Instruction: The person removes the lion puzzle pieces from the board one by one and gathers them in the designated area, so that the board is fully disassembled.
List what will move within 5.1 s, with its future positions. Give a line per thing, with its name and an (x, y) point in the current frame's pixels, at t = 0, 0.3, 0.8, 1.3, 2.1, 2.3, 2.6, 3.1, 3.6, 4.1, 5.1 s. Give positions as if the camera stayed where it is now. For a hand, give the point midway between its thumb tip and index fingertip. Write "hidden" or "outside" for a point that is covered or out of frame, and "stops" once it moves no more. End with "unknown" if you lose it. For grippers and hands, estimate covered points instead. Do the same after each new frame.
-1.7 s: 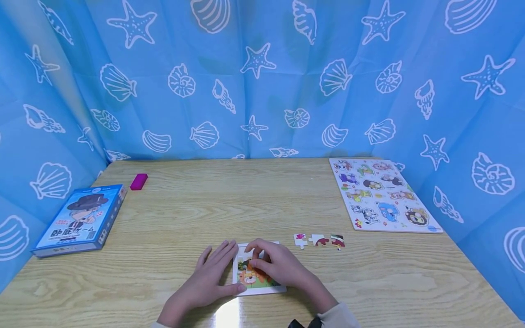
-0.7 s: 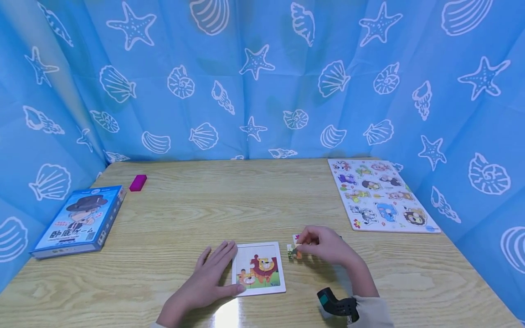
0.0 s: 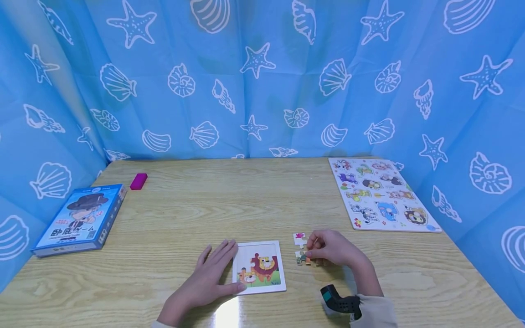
right hand: (309, 248) (311, 248) (311, 248) (311, 244) (275, 247) (268, 252) stops

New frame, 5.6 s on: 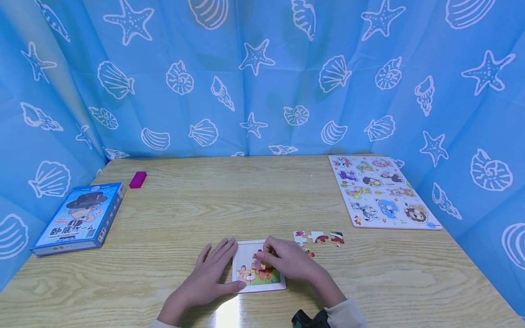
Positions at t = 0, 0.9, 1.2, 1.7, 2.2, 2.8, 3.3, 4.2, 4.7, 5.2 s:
puzzle piece with dark red lion mane: (259, 260) (268, 253) (302, 248) (334, 257) (325, 255) stops
right hand: (266, 252) (274, 243) (303, 239) (334, 246) (327, 246) (327, 245) (324, 239) (271, 255) (267, 260) (267, 260)

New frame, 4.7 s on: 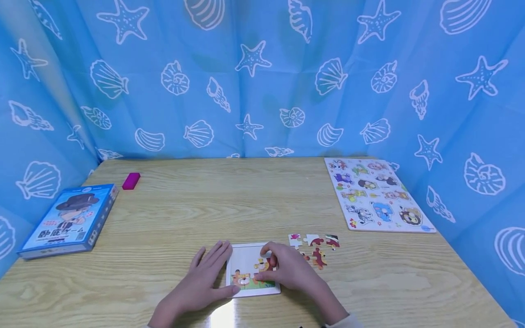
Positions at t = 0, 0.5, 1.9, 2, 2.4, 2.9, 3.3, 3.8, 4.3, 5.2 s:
puzzle piece with big lion's face: (264, 264) (264, 265) (265, 263) (265, 263) (265, 264) (266, 263) (269, 257) (284, 251) (339, 251) (339, 258)
right hand: (262, 263) (262, 264) (263, 262) (263, 261) (262, 259) (264, 263) (267, 258) (284, 248) (335, 244) (340, 250)

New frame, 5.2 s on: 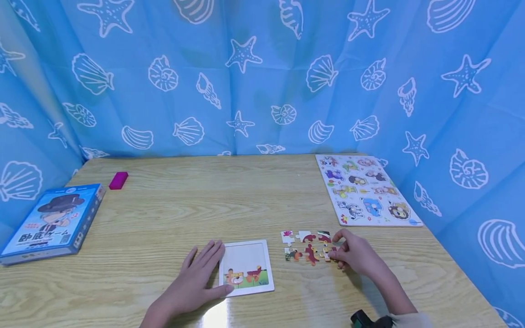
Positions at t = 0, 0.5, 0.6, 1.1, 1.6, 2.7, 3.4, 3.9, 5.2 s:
corner puzzle piece with orange cub body: (231, 278) (231, 278) (231, 278) (231, 278) (231, 278) (231, 278) (231, 278) (230, 277) (294, 276)
right hand: (332, 245) (334, 246) (335, 244) (307, 234) (253, 260) (239, 264) (237, 267) (238, 266) (297, 264)

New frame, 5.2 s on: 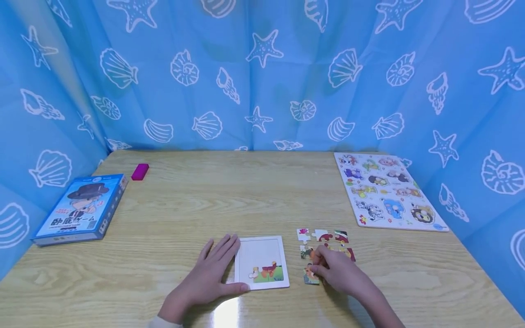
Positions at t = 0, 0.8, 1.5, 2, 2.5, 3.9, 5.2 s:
puzzle piece with cub face and grass: (260, 275) (260, 275) (260, 275) (260, 276) (260, 276) (314, 268) (332, 280)
right hand: (314, 263) (282, 256) (267, 263) (267, 262) (268, 261) (318, 258) (335, 266)

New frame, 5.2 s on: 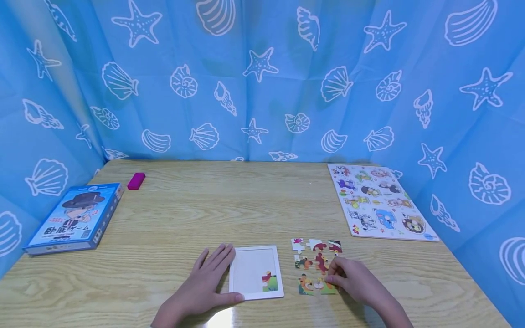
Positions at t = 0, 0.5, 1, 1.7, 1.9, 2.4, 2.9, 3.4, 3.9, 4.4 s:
corner puzzle piece with green grass: (271, 283) (271, 283) (271, 283) (271, 283) (271, 283) (269, 283) (270, 284) (271, 284) (292, 278) (347, 280)
right hand: (329, 274) (328, 274) (325, 264) (295, 265) (285, 267) (271, 272) (271, 275) (273, 274) (292, 263) (343, 264)

